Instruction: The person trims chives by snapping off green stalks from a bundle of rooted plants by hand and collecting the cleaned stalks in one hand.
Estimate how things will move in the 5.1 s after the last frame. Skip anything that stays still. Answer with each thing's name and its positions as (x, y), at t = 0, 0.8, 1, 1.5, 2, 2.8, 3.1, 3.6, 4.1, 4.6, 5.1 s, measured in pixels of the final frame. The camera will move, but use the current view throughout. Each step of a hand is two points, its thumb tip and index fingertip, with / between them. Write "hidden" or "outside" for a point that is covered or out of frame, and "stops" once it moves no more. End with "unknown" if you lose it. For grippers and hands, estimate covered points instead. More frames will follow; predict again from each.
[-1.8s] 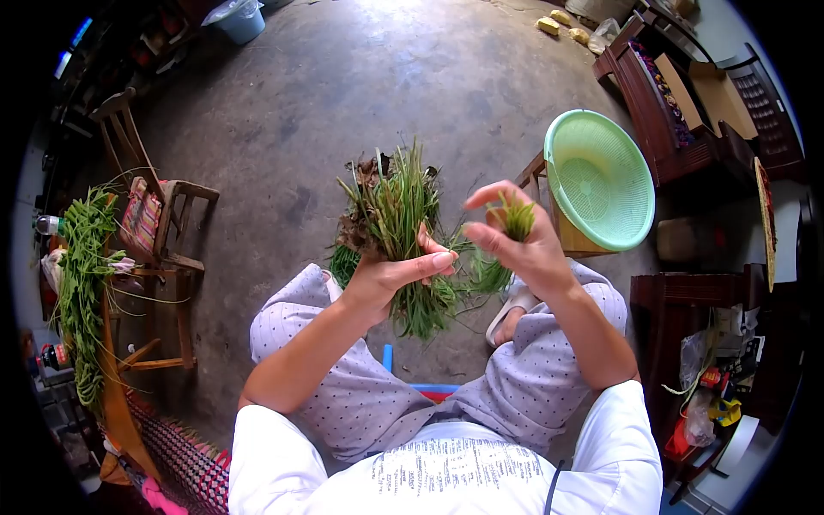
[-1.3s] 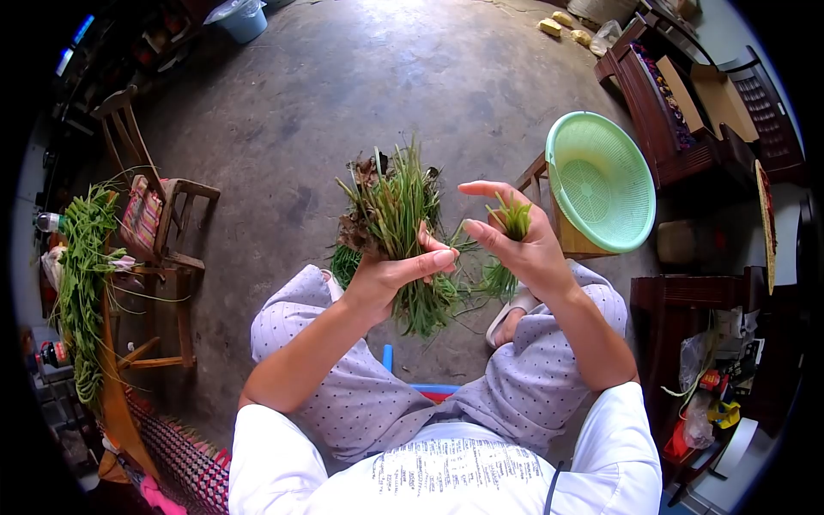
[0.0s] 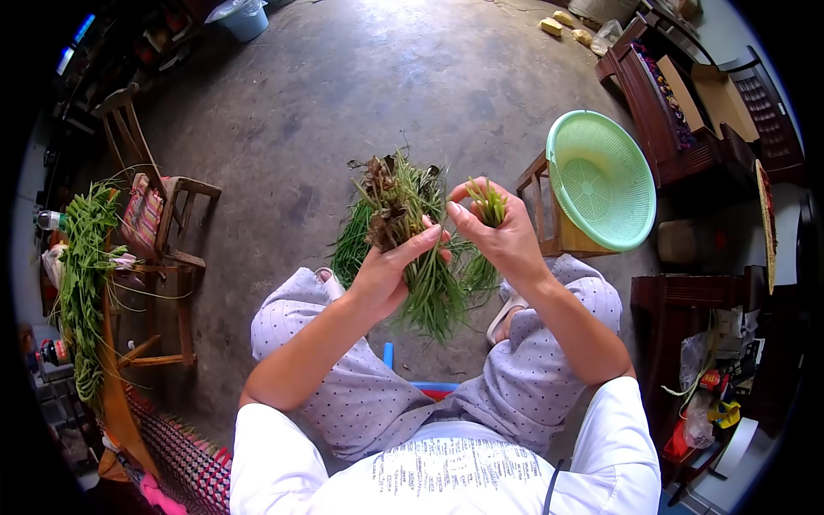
bunch of trimmed green chive stalks: (487, 232) (532, 222) (512, 231) (504, 238) (520, 235) (519, 236) (539, 231) (494, 248) (514, 233) (532, 224) (532, 225)
left hand: (432, 228)/(435, 227) (425, 221)/(422, 224) (450, 249)/(438, 234) (451, 254)/(428, 242) (452, 259)/(434, 246) (446, 255)/(429, 241) (444, 258)/(428, 238) (454, 263)/(433, 239) (449, 261)/(429, 240) stops
right hand: (453, 208)/(454, 208) (507, 187)/(509, 187) (479, 202)/(484, 206) (465, 240)/(473, 241) (474, 240)/(476, 228) (485, 225)/(486, 223) (513, 212)/(511, 197) (459, 250)/(460, 245) (483, 219)/(482, 218) (500, 206)/(496, 214) (499, 206)/(502, 222)

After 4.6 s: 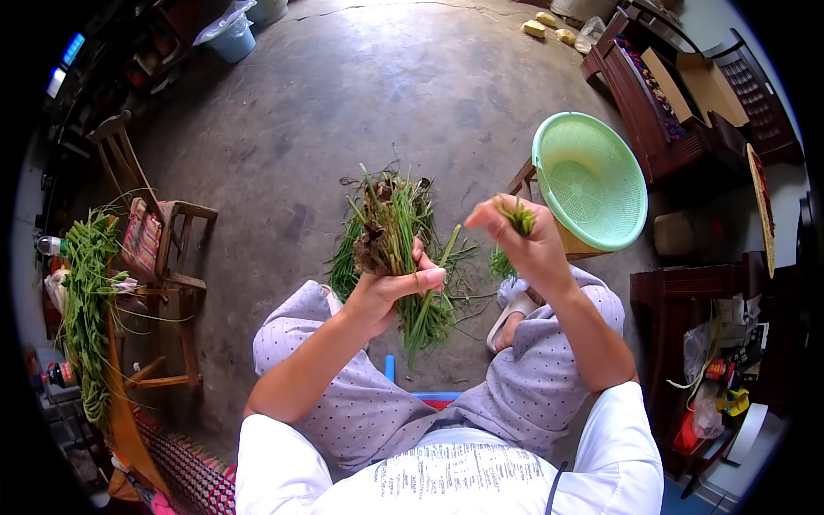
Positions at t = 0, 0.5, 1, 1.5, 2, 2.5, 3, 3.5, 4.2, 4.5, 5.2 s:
bundle of untrimmed chives with brown roots: (395, 255) (394, 252) (403, 252) (411, 260) (419, 268) (379, 251) (388, 246) (406, 257) (386, 252) (392, 260) (386, 259)
bunch of trimmed green chive stalks: (515, 234) (517, 234) (477, 258) (470, 246) (472, 255) (515, 242) (521, 238) (503, 234) (487, 254) (511, 233) (478, 265)
left hand: (438, 276)/(418, 257) (436, 272)/(415, 255) (441, 272)/(431, 255) (438, 264)/(438, 258) (444, 271)/(445, 263) (403, 237)/(398, 241) (422, 250)/(410, 256) (451, 278)/(432, 272) (427, 259)/(410, 253) (435, 281)/(415, 263) (431, 274)/(411, 267)
right hand: (482, 218)/(480, 227) (482, 219)/(487, 233) (458, 228)/(456, 247) (458, 216)/(460, 244) (431, 243)/(437, 245) (515, 194)/(507, 198) (532, 177)/(532, 190) (481, 198)/(481, 204) (451, 245)/(461, 252) (472, 220)/(481, 225) (437, 260)/(443, 258)

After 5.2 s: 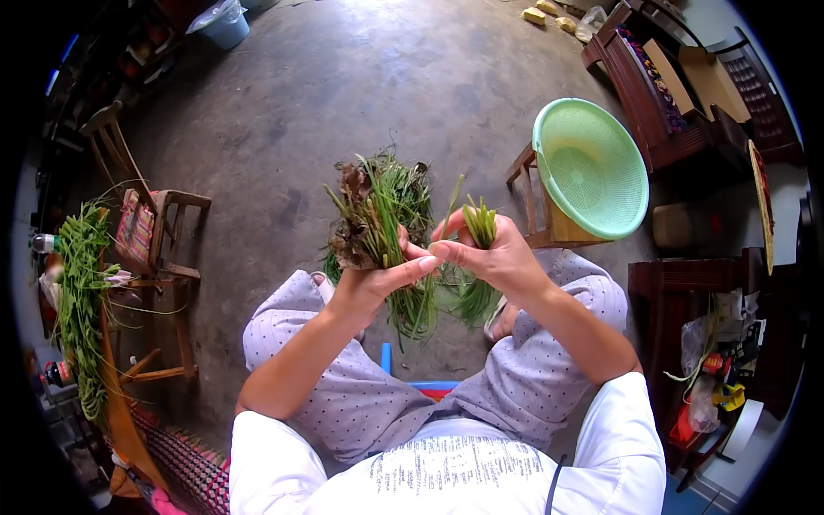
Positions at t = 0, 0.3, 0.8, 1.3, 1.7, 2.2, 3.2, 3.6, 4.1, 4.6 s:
bundle of untrimmed chives with brown roots: (382, 245) (388, 244) (388, 248) (390, 254) (386, 249) (398, 246) (399, 242) (395, 239) (377, 229) (389, 237)
bunch of trimmed green chive stalks: (480, 251) (486, 250) (508, 236) (550, 214) (546, 223) (501, 252) (453, 247) (474, 245) (527, 228) (496, 243)
left hand: (430, 260)/(409, 253) (426, 263)/(411, 250) (421, 274)/(411, 256) (425, 286)/(410, 266) (426, 276)/(404, 263) (438, 269)/(424, 250) (432, 253)/(432, 245) (415, 244)/(422, 230) (415, 234)/(411, 237) (434, 251)/(414, 244)
right hand: (437, 245)/(443, 244) (446, 244)/(443, 246) (471, 212)/(472, 211) (525, 168)/(525, 174) (503, 202)/(506, 181) (473, 217)/(462, 228) (423, 255)/(426, 246) (437, 238)/(437, 239) (516, 173)/(514, 178) (457, 227)/(445, 220)

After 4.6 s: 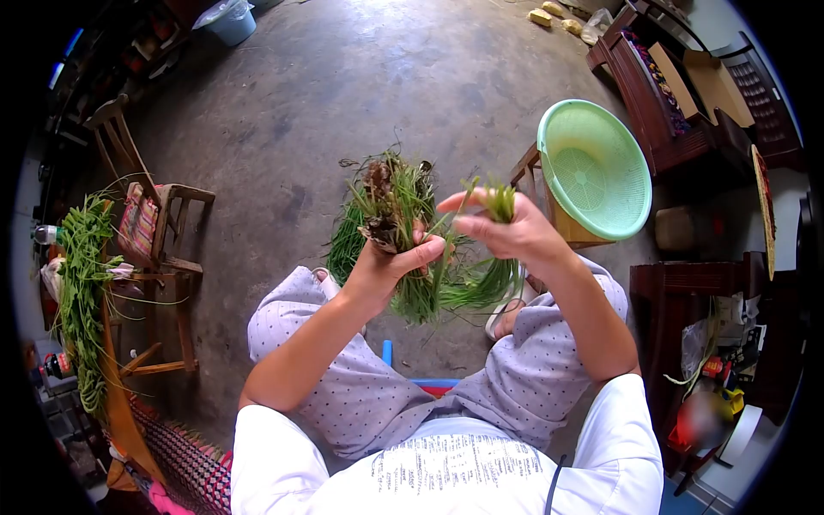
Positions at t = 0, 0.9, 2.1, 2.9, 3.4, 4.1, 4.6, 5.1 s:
bundle of untrimmed chives with brown roots: (395, 232) (395, 234) (400, 237) (390, 241) (411, 246) (415, 248) (369, 230) (387, 231)
bunch of trimmed green chive stalks: (501, 239) (539, 216) (497, 242) (543, 225) (511, 234) (544, 215) (560, 212) (492, 238)
left hand: (439, 246)/(419, 239) (438, 257)/(414, 240) (441, 259)/(421, 242) (431, 266)/(411, 251) (446, 264)/(441, 252) (445, 270)/(451, 262) (389, 226)/(389, 221) (436, 242)/(412, 233)
right hand: (462, 222)/(451, 216) (505, 179)/(507, 185) (459, 236)/(460, 234) (498, 215)/(494, 200) (501, 187)/(490, 222) (539, 155)/(527, 156) (549, 162)/(538, 163) (452, 236)/(456, 239)

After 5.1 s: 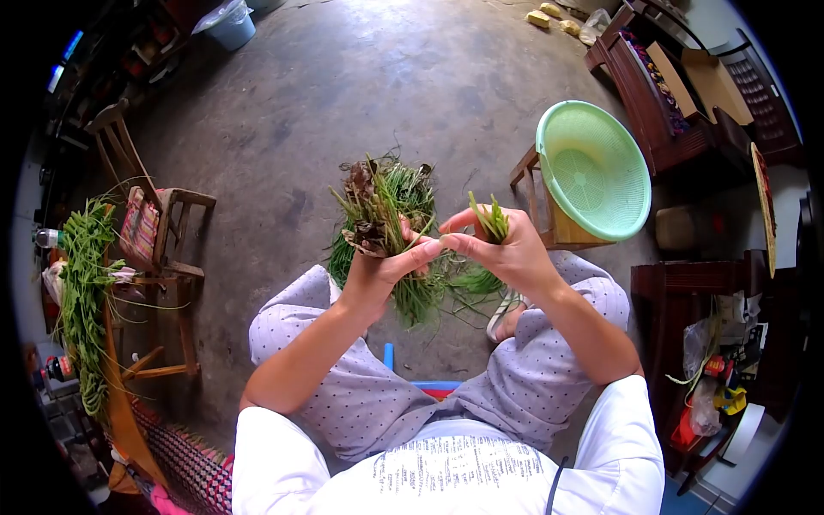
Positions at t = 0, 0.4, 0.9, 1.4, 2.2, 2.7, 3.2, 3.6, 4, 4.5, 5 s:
bundle of untrimmed chives with brown roots: (386, 234) (385, 235) (391, 234) (388, 234) (404, 247) (419, 246) (364, 233) (378, 230) (388, 231) (431, 268) (455, 260)
bunch of trimmed green chive stalks: (491, 241) (513, 231) (505, 238) (492, 243) (522, 223) (516, 232) (580, 200) (521, 226) (499, 249) (581, 269) (577, 267)
left hand: (434, 245)/(411, 236) (433, 250)/(410, 239) (441, 250)/(419, 237) (441, 246)/(416, 234) (431, 267)/(438, 262) (441, 256)/(465, 255) (369, 211)/(380, 217) (422, 225)/(415, 218) (447, 245)/(445, 243) (500, 281)/(478, 262) (512, 278)/(487, 268)
right hand: (451, 239)/(455, 242) (479, 216)/(480, 201) (465, 227)/(471, 232) (450, 238)/(460, 236) (513, 176)/(515, 203) (488, 195)/(481, 193) (570, 154)/(567, 156) (488, 198)/(486, 197) (460, 236)/(460, 234) (553, 275)/(543, 258) (539, 271)/(536, 269)

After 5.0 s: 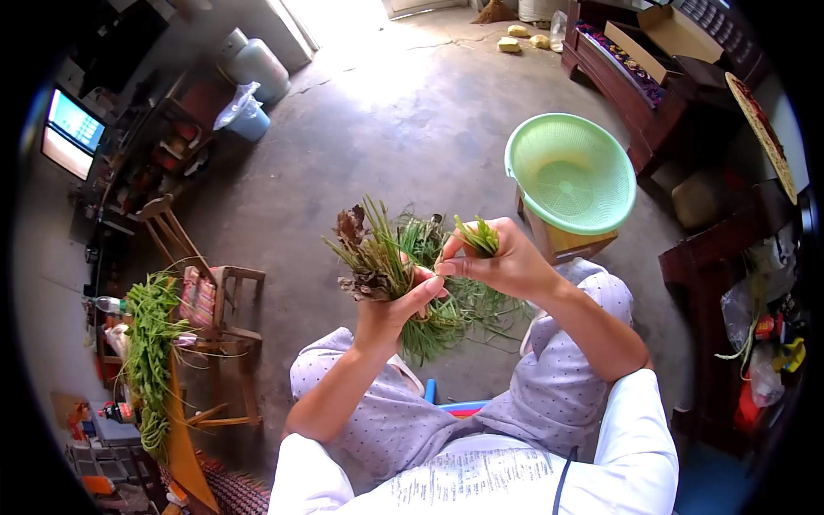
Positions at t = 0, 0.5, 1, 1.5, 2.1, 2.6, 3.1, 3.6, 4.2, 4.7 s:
bundle of untrimmed chives with brown roots: (389, 273) (382, 261) (390, 263) (386, 269) (383, 270) (388, 268) (403, 270) (387, 275) (342, 277) (305, 275)
bunch of trimmed green chive stalks: (483, 257) (469, 239) (467, 247) (470, 236) (471, 233) (451, 256) (471, 242) (510, 214) (513, 213) (533, 202)
left hand: (435, 278)/(419, 275) (422, 261)/(415, 256) (417, 260)/(415, 254) (410, 266)/(407, 259) (409, 264)/(406, 257) (418, 273)/(420, 261) (435, 279)/(437, 273) (407, 269)/(414, 263) (321, 255)/(344, 247) (278, 254)/(289, 239)
right hand: (443, 267)/(449, 267) (436, 237)/(440, 240) (430, 240)/(433, 245) (435, 233)/(430, 218) (441, 207)/(444, 225) (418, 257)/(412, 252) (435, 217)/(435, 220) (499, 160)/(496, 159) (519, 150)/(514, 150) (567, 134)/(558, 134)

